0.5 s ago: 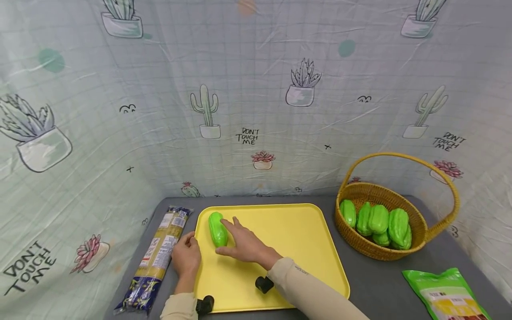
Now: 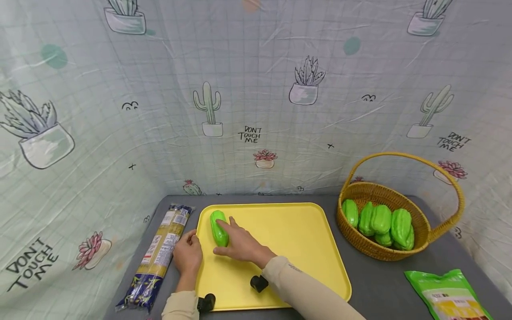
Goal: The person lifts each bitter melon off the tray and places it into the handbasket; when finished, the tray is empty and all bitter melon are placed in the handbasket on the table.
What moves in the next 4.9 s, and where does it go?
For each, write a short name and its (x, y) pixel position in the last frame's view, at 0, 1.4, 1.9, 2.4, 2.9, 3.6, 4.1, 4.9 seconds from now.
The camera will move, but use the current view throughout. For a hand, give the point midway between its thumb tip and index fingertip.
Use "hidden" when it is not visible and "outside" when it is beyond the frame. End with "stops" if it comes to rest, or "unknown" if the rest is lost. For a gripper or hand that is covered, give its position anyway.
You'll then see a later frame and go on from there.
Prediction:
green bitter melon: (219, 228) (220, 227) (224, 225) (238, 218) (262, 212) (301, 205) (325, 201) (358, 199)
right hand: (213, 236) (213, 234) (218, 233) (234, 226) (258, 221) (297, 213) (321, 207) (354, 203)

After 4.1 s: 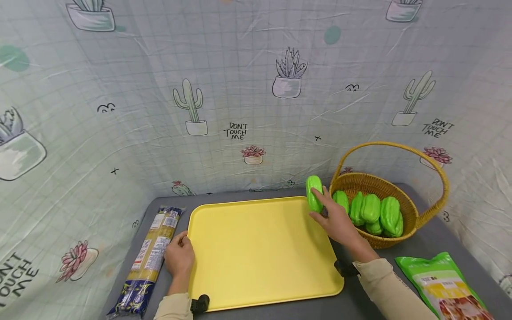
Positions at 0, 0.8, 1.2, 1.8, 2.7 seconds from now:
green bitter melon: (314, 195) (347, 191) (351, 194) (350, 197) (351, 199)
right hand: (310, 201) (343, 195) (345, 197) (345, 200) (345, 204)

